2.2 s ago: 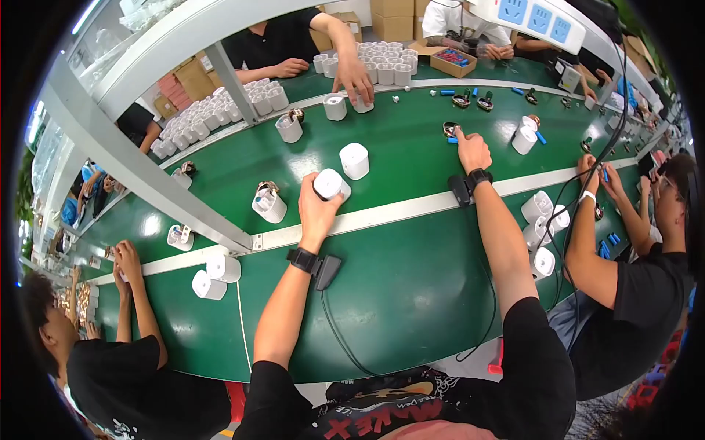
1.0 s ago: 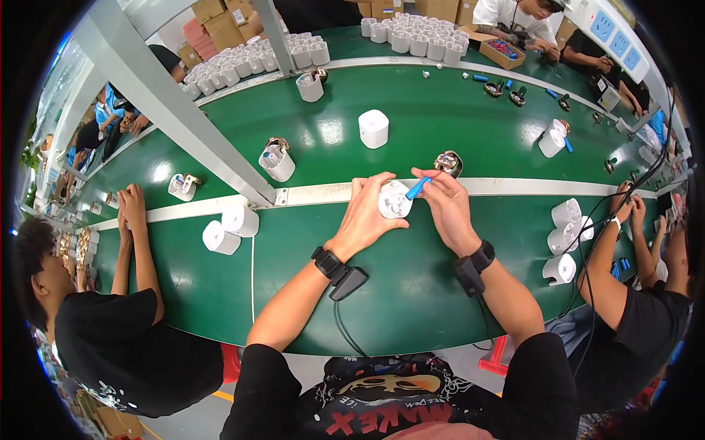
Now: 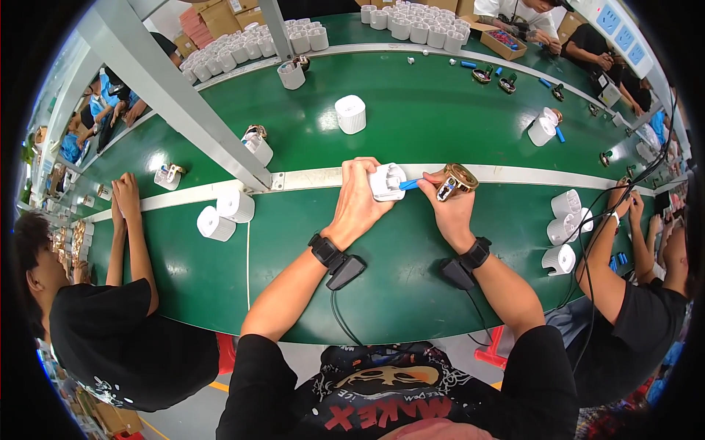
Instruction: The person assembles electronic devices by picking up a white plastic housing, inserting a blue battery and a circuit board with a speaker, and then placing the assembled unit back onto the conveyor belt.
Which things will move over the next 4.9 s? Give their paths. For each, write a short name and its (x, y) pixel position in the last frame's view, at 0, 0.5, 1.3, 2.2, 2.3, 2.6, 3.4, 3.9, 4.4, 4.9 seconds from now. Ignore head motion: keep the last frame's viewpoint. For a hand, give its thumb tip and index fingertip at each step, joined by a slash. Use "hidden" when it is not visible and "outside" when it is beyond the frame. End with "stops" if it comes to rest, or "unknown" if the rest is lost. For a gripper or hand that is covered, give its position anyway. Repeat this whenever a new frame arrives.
white plastic housing: (387, 183) (384, 179) (316, 144) (303, 146) stops
white plastic housing: (350, 114) (350, 114) (350, 114) (347, 119) (373, 124) (443, 180) (448, 180) (439, 184) (424, 184) (422, 184)
speaker and circuit board with blue battery: (446, 181) (404, 158) (328, 140) (211, 168) stops
speaker and circuit board with blue battery: (557, 120) (557, 120) (557, 120) (557, 120) (557, 120) (557, 120) (557, 120) (557, 120) (519, 113) (518, 127)
left hand: (395, 195)/(373, 167) (394, 195)/(383, 162) (341, 157)/(309, 133) (339, 126)/(335, 101) (361, 136)/(353, 110) (433, 194)/(426, 162) (429, 195)/(422, 163) (421, 201)/(415, 167) (420, 203)/(405, 170) (424, 200)/(412, 165)
right hand: (417, 182)/(425, 179) (405, 195)/(400, 175) (400, 201)/(390, 184) (432, 180)/(426, 184) (462, 178)/(454, 191) (611, 429)/(566, 410) (626, 376)/(565, 375) (574, 134)/(577, 159) (523, 125)/(528, 128) (524, 135)/(514, 139)

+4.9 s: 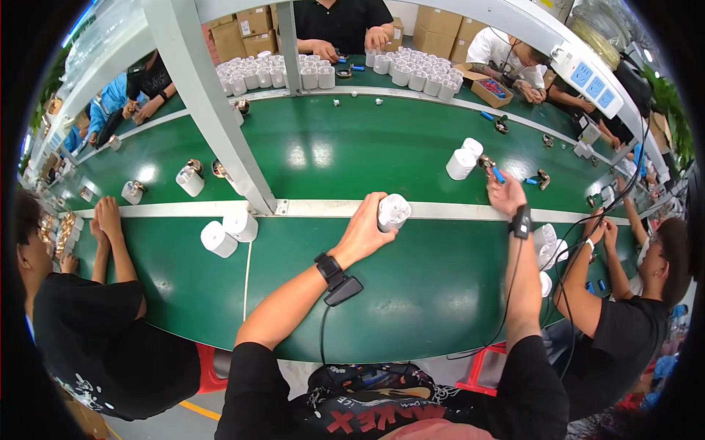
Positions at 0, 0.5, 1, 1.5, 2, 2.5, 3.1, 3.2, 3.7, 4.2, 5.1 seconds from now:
white plastic housing: (392, 212) (399, 213) (395, 216) (391, 209) (390, 210) (391, 211) (383, 204) (365, 190) (314, 175) (234, 180) (234, 180)
white plastic housing: (460, 165) (460, 165) (460, 165) (460, 165) (460, 165) (460, 165) (460, 165) (460, 165) (406, 164) (380, 197) (385, 204)
speaker and circuit board with blue battery: (489, 166) (476, 180) (437, 203) (424, 194) (429, 196) (415, 205) (406, 204) (388, 191) (333, 169) (298, 166) (298, 166)
speaker and circuit board with blue battery: (540, 179) (540, 179) (540, 179) (540, 179) (540, 179) (540, 179) (540, 179) (540, 179) (540, 179) (514, 172) (456, 173)
left hand: (395, 229)/(386, 197) (399, 232)/(392, 199) (398, 237)/(389, 199) (399, 227)/(386, 192) (397, 226)/(388, 194) (399, 230)/(391, 199) (392, 219)/(376, 191) (379, 204)/(360, 179) (335, 179)/(295, 158) (390, 209)/(373, 180) (394, 224)/(385, 169)
right hand: (494, 174)/(486, 178) (464, 181)/(457, 172) (430, 200)/(425, 195) (421, 201)/(415, 197) (416, 211)/(420, 199) (408, 215)/(405, 206) (395, 229)/(388, 212) (398, 230)/(391, 210) (407, 177)/(415, 162) (481, 175)/(482, 175) (469, 180)/(465, 179)

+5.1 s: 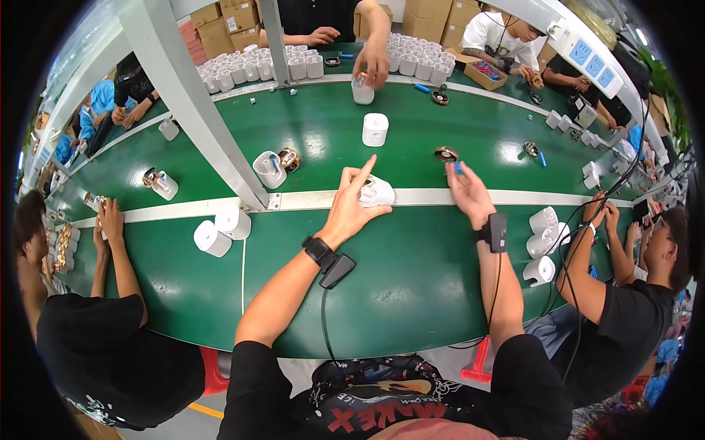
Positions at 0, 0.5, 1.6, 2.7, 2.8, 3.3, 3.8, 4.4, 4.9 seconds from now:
white plastic housing: (377, 192) (388, 200) (391, 212) (393, 216) (394, 216) (394, 220) (326, 168) (280, 170) (280, 170)
white plastic housing: (374, 129) (374, 129) (374, 129) (374, 129) (374, 129) (374, 129) (374, 129) (291, 138) (400, 176)
speaker and circuit board with blue battery: (448, 157) (437, 168) (425, 198) (405, 183) (405, 182) (396, 199) (336, 158) (305, 147) (305, 147)
speaker and circuit board with blue battery: (532, 151) (532, 151) (532, 151) (532, 151) (532, 151) (532, 151) (532, 151) (532, 151) (498, 145)
left hand: (386, 213)/(374, 157) (393, 229)/(383, 171) (394, 235)/(393, 195) (392, 235)/(396, 196) (393, 236)/(397, 196) (392, 234)/(396, 201) (344, 184)/(322, 156) (292, 120)/(273, 106) (377, 199)/(371, 150)
right hand: (462, 163)/(458, 162) (424, 176)/(423, 168) (403, 194)/(404, 183) (416, 186)/(414, 197) (414, 187)/(412, 197) (401, 200)/(393, 198) (410, 187)/(403, 180) (402, 190)/(397, 189) (494, 156)/(502, 149)

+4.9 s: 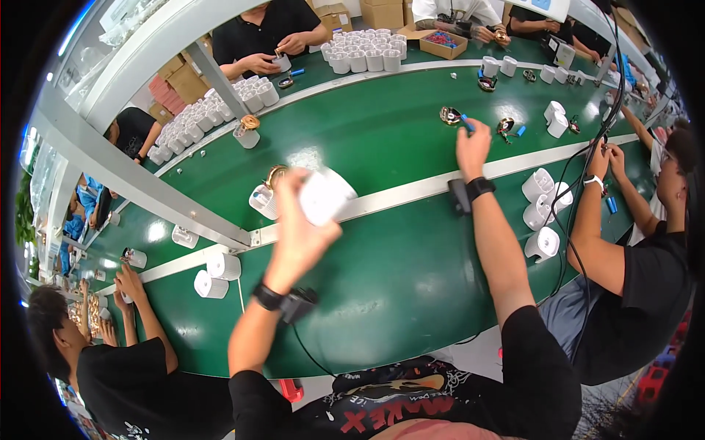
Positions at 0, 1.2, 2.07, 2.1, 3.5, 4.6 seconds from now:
white plastic housing: (325, 196) (337, 232) (333, 229) (333, 229) (331, 231) (274, 198)
speaker and circuit board with blue battery: (454, 118) (335, 209) (319, 217) (320, 217) (333, 217) (283, 177)
speaker and circuit board with blue battery: (508, 129) (508, 129) (508, 129) (508, 129) (508, 129) (438, 141)
left hand: (330, 217)/(307, 173) (362, 243)/(343, 211) (368, 242)/(338, 211) (368, 242)/(338, 211) (369, 239)/(333, 215) (298, 198)/(263, 188)
right hand: (464, 128)/(470, 118) (374, 200)/(374, 198) (368, 213)/(375, 208) (368, 213)/(375, 208) (361, 216)/(365, 223) (459, 152)/(456, 144)

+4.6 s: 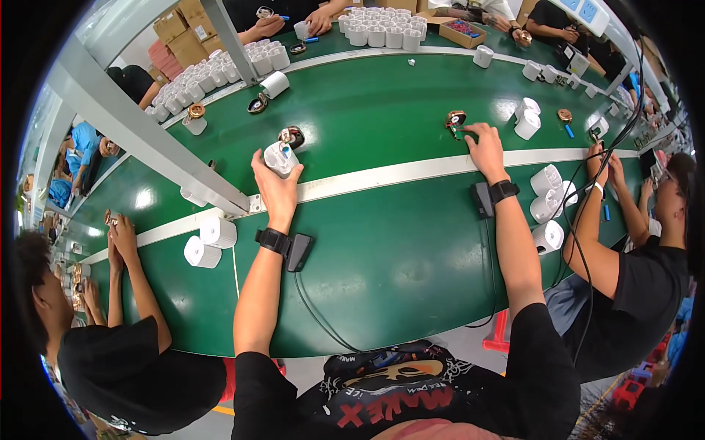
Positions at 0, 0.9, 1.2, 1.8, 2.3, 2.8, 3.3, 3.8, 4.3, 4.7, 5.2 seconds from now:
white plastic housing: (280, 159) (254, 168) (171, 199) stops
white plastic housing: (527, 125) (527, 125) (527, 125) (527, 125) (481, 120) (388, 139) (265, 200) (312, 198) (331, 206) (335, 208) (340, 210)
speaker and circuit board with blue battery: (291, 139) (272, 144) (165, 186) stops
speaker and circuit board with blue battery: (456, 122) (521, 146) (519, 143) (519, 144) (534, 137) (487, 146) (406, 182) (386, 175) (400, 165) (395, 172) (385, 178)
left hand: (299, 165)/(262, 152) (279, 174)/(252, 166) (277, 177)/(252, 167) (282, 175)/(262, 163) (282, 177)/(263, 165) (343, 178)/(319, 162) (360, 189)/(323, 161) (357, 214)/(351, 171) (369, 226)/(362, 181) (374, 232)/(369, 185) (376, 233)/(370, 189)
right hand: (469, 137)/(467, 129) (528, 140)/(520, 131) (527, 140)/(521, 130) (519, 142)/(523, 132) (499, 121)/(516, 124) (453, 130)/(462, 144) (390, 181)/(394, 182) (392, 178)/(394, 167) (401, 170)/(403, 157) (396, 177)/(396, 166) (391, 186)/(390, 175)

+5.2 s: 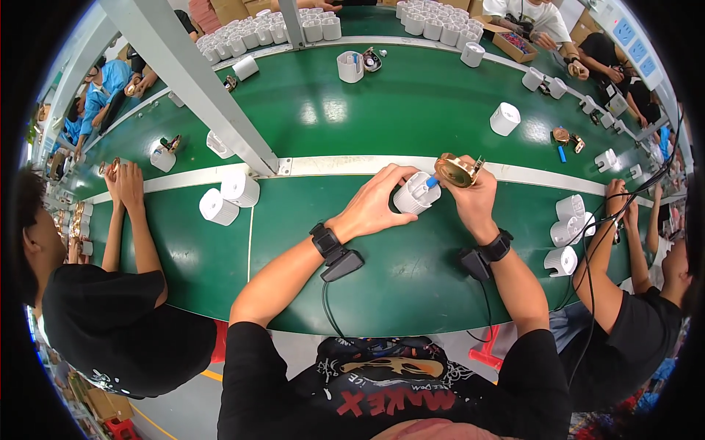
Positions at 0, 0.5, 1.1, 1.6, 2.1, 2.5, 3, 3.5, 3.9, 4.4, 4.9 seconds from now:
white plastic housing: (416, 194) (414, 194) (414, 194) (343, 135) (257, 137) stops
white plastic housing: (504, 119) (504, 119) (504, 119) (504, 119) (504, 119) (504, 119) (472, 122) (396, 165) (386, 181) (403, 185) (401, 182)
speaker and circuit board with blue battery: (455, 170) (430, 163) (434, 166) (372, 119) (252, 125) stops
speaker and circuit board with blue battery: (561, 139) (561, 139) (561, 139) (561, 139) (550, 140) (523, 145) (513, 156) (495, 162) (465, 153) (456, 176) (443, 172)
left hand: (413, 219)/(416, 174) (414, 218)/(414, 169) (411, 219)/(409, 174) (346, 151)/(322, 119) (338, 139)/(298, 120) (413, 137)/(394, 100) (454, 135)/(460, 99) (404, 170)/(386, 136) (414, 183)/(402, 149) (417, 206)/(412, 156) (424, 197)/(406, 156)
right hand: (438, 176)/(440, 165) (432, 178)/(429, 179) (426, 183)/(421, 181) (495, 140)/(494, 136) (537, 151)/(543, 145) (504, 138)/(502, 135) (486, 150)/(492, 146) (483, 146)/(475, 148) (454, 142)/(444, 137) (447, 162)/(447, 152) (443, 163)/(448, 156)

